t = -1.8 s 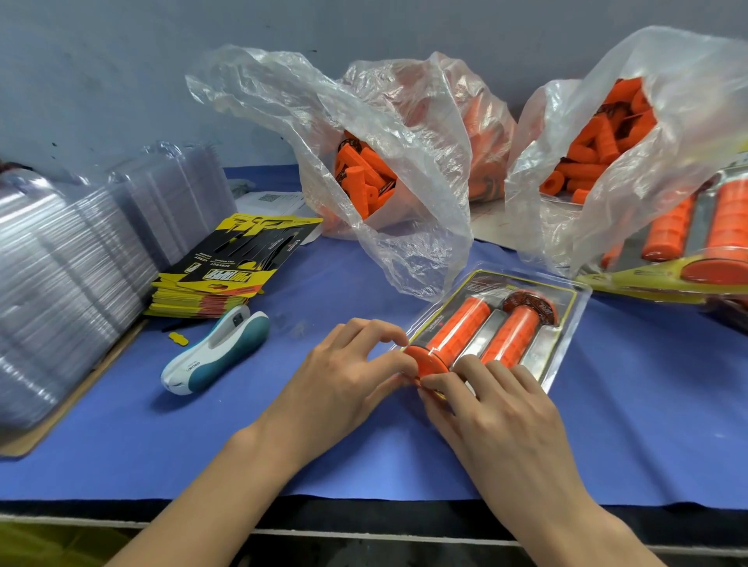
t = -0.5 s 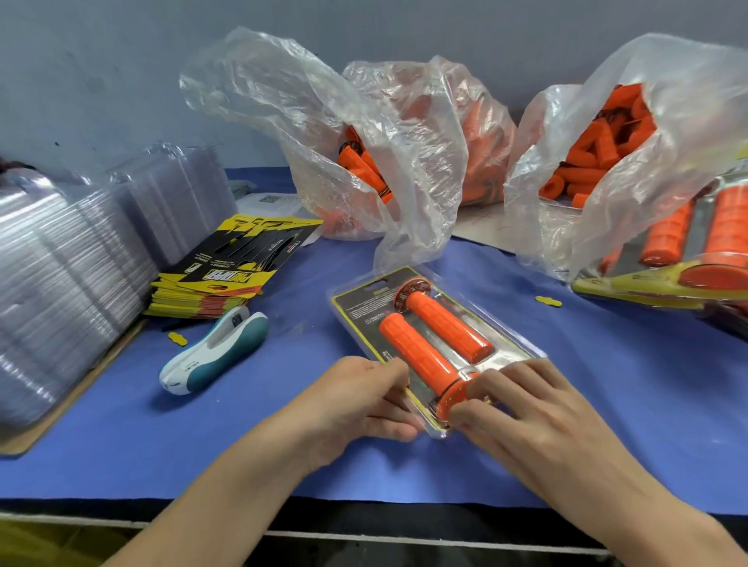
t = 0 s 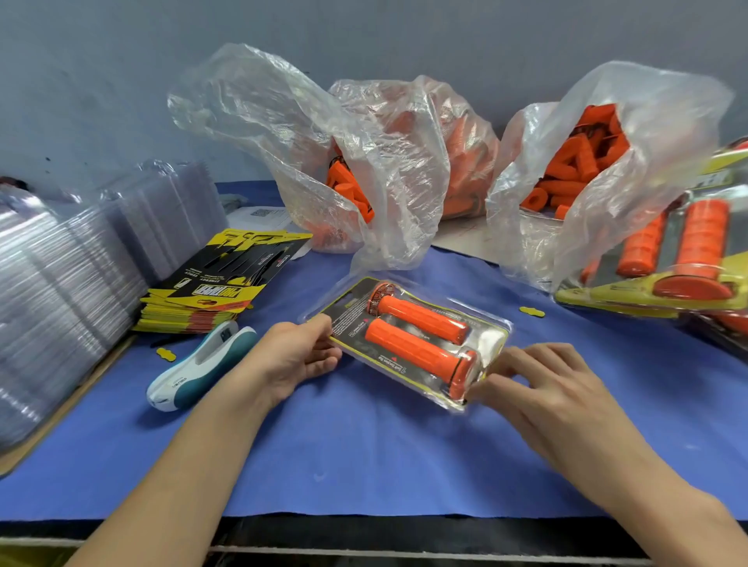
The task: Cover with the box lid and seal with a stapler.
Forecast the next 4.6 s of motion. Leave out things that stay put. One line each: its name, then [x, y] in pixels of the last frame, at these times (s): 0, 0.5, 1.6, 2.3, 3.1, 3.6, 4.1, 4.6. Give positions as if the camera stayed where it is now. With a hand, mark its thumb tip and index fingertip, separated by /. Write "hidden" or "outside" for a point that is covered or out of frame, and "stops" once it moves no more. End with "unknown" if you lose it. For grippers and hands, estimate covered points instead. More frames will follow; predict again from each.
white and teal stapler: [203, 366] [203, 366] [203, 366] [263, 393] [356, 400] [300, 376] [324, 391] [313, 386]
left hand: [331, 328]/[335, 337] [337, 331]/[339, 340] [303, 320]/[296, 311] [302, 352]/[298, 400] [393, 350]/[393, 404] [334, 333]/[332, 372] [357, 344]/[361, 389] [350, 341]/[350, 382]
right hand: [509, 400]/[479, 394] [431, 384]/[429, 364] [413, 370]/[410, 371] [414, 370]/[412, 370] [411, 376]/[405, 371] [410, 378]/[408, 376] stops

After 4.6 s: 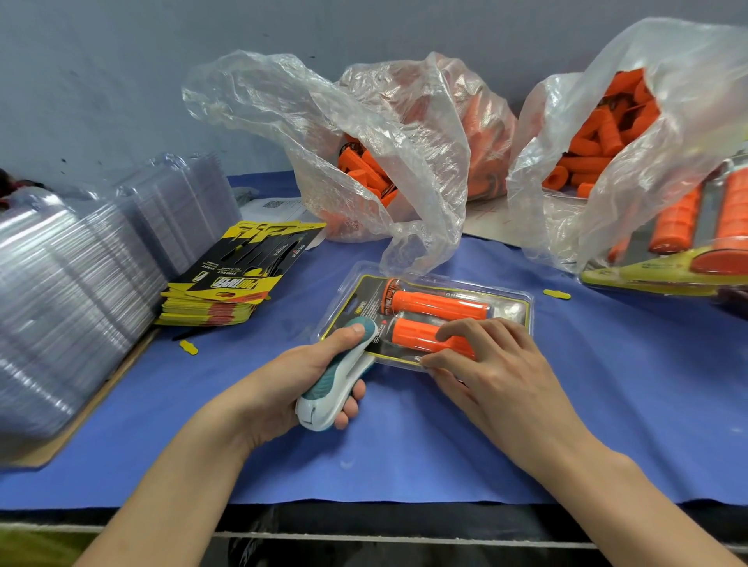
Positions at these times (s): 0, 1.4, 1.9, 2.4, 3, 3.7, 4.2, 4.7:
clear blister pack with two orange grips: [429, 323] [449, 330] [450, 330] [441, 353] [439, 330] [446, 361] [448, 369] [439, 371]
white and teal stapler: [337, 374] [250, 377] [240, 354] stops
left hand: [371, 328]/[372, 370] [296, 335]/[276, 382] [334, 308]/[312, 289] [372, 354]/[383, 347] [407, 394]/[426, 405] [369, 303]/[376, 328] [371, 301]/[378, 314] [378, 335]/[383, 352]
right hand: [437, 363]/[434, 364] [408, 366]/[390, 344] [402, 357]/[398, 358] [407, 397]/[381, 384] [546, 355]/[480, 345] [495, 333]/[477, 311] [397, 261]/[379, 257] [378, 283]/[372, 288]

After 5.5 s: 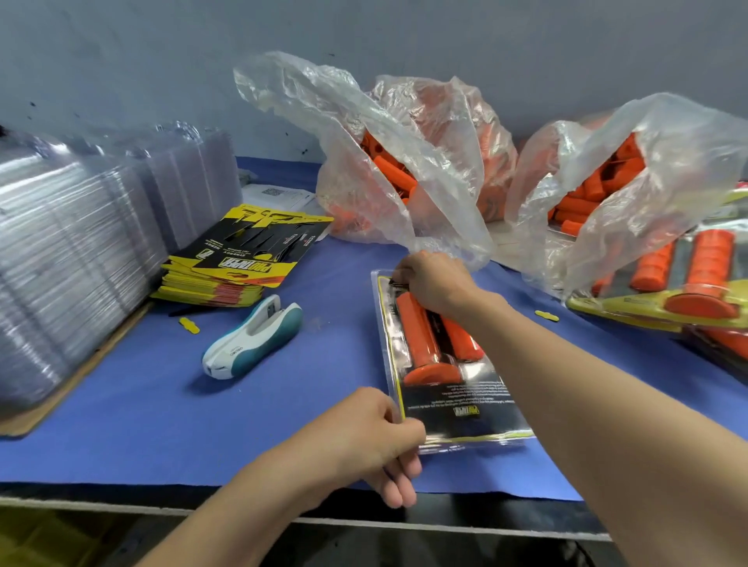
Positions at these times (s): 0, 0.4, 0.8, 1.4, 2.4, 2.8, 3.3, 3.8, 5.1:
clear blister pack with two orange grips: [444, 354] [429, 337] [429, 337] [434, 346] [427, 350] [442, 344] [479, 344] [484, 344] [469, 350]
left hand: [411, 438]/[409, 461] [415, 402]/[413, 422] [423, 401]/[420, 419] [433, 394]/[441, 420] [394, 345]/[403, 361] [414, 342]/[413, 346] [440, 348]/[453, 348] [411, 340]/[432, 342] [388, 317]/[380, 335]
right hand: [405, 274]/[398, 278] [442, 429]/[443, 401] [529, 400]/[491, 383] [509, 407]/[475, 366] [518, 381]/[467, 358] [532, 379]/[504, 337] [445, 377]/[446, 356] [462, 360]/[460, 366] [464, 384]/[451, 380]

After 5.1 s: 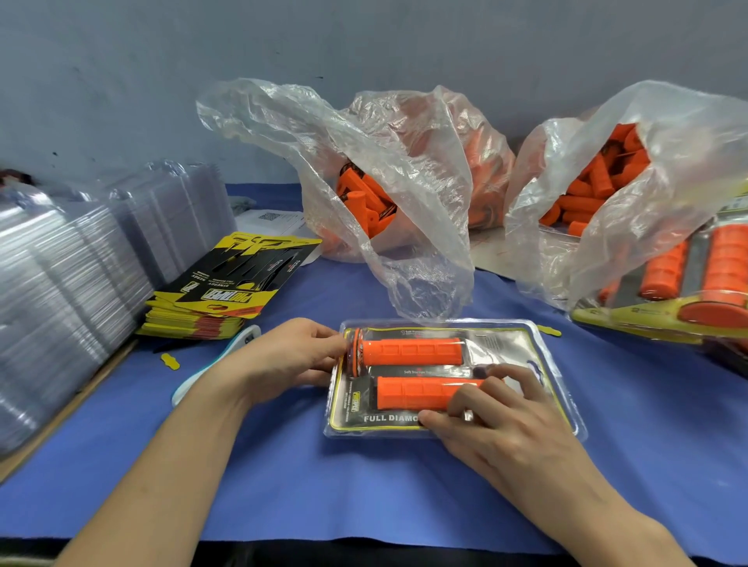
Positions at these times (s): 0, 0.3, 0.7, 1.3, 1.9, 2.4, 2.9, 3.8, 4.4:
clear blister pack with two orange grips: [450, 378] [449, 378] [444, 377] [445, 364] [452, 359] [454, 359] [453, 359] [464, 356] [465, 353]
white and teal stapler: [216, 364] [216, 364] [216, 364] [270, 383] [340, 424] [358, 411] [365, 417] [385, 432] [251, 385]
left hand: [364, 344]/[361, 363] [364, 345]/[364, 366] [330, 327]/[335, 345] [283, 325]/[289, 377] [370, 358]/[370, 418] [371, 349]/[387, 405] [380, 354]/[396, 400] [400, 361]/[417, 412] [288, 344]/[254, 365]
right hand: [443, 417]/[427, 413] [446, 418]/[428, 412] [438, 412]/[422, 405] [461, 396]/[425, 379] [444, 395]/[405, 371] [442, 389]/[407, 373] [437, 390]/[402, 370] [414, 388]/[401, 366] [418, 384]/[408, 376]

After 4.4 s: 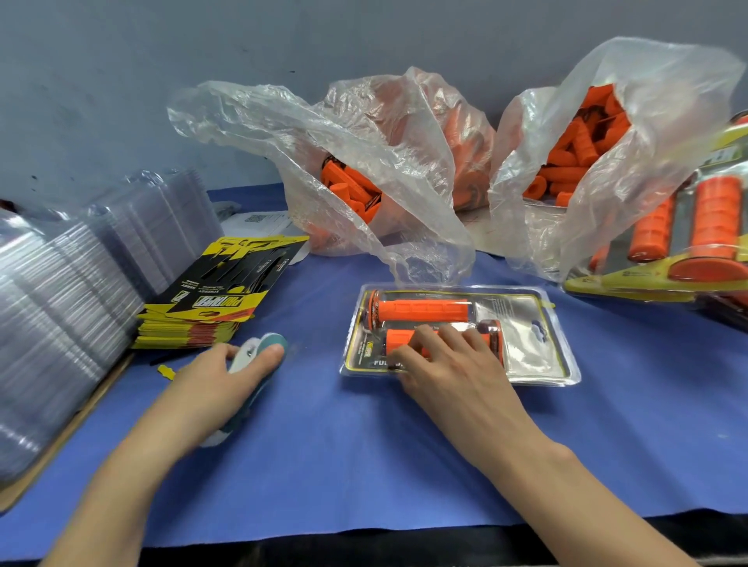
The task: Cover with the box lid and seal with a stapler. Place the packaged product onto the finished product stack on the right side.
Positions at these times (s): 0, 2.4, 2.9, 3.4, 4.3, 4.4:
clear blister pack with two orange grips: [458, 333] hidden hidden outside hidden hidden
white and teal stapler: [245, 386] hidden hidden hidden [224, 388] [224, 388]
right hand: [415, 369]/[405, 361] outside/[737, 216] unknown

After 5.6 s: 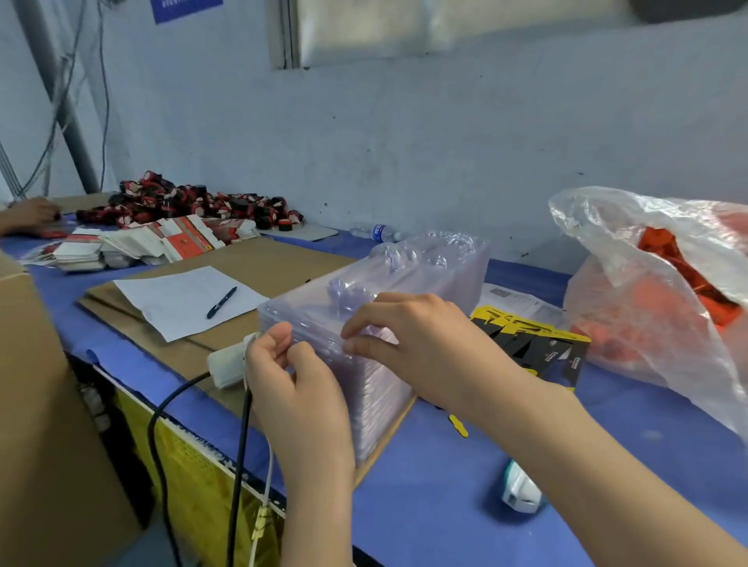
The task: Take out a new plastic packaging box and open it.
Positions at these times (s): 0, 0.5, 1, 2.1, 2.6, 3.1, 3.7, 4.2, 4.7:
empty clear plastic clamshell box: [378, 278] [374, 278] [379, 271] [480, 204] outside outside outside outside outside
left hand: [285, 344]/[286, 319] [291, 325]/[302, 311] [339, 302]/[360, 308] [474, 254]/[492, 260] [538, 312]/[536, 321] [607, 421]/[612, 443] [556, 464]/[524, 529] [528, 403]/[531, 379] [528, 395]/[530, 390]
right hand: [341, 338]/[340, 339] [383, 283]/[381, 320] [376, 310]/[383, 316] [519, 222]/[500, 185] outside outside unknown

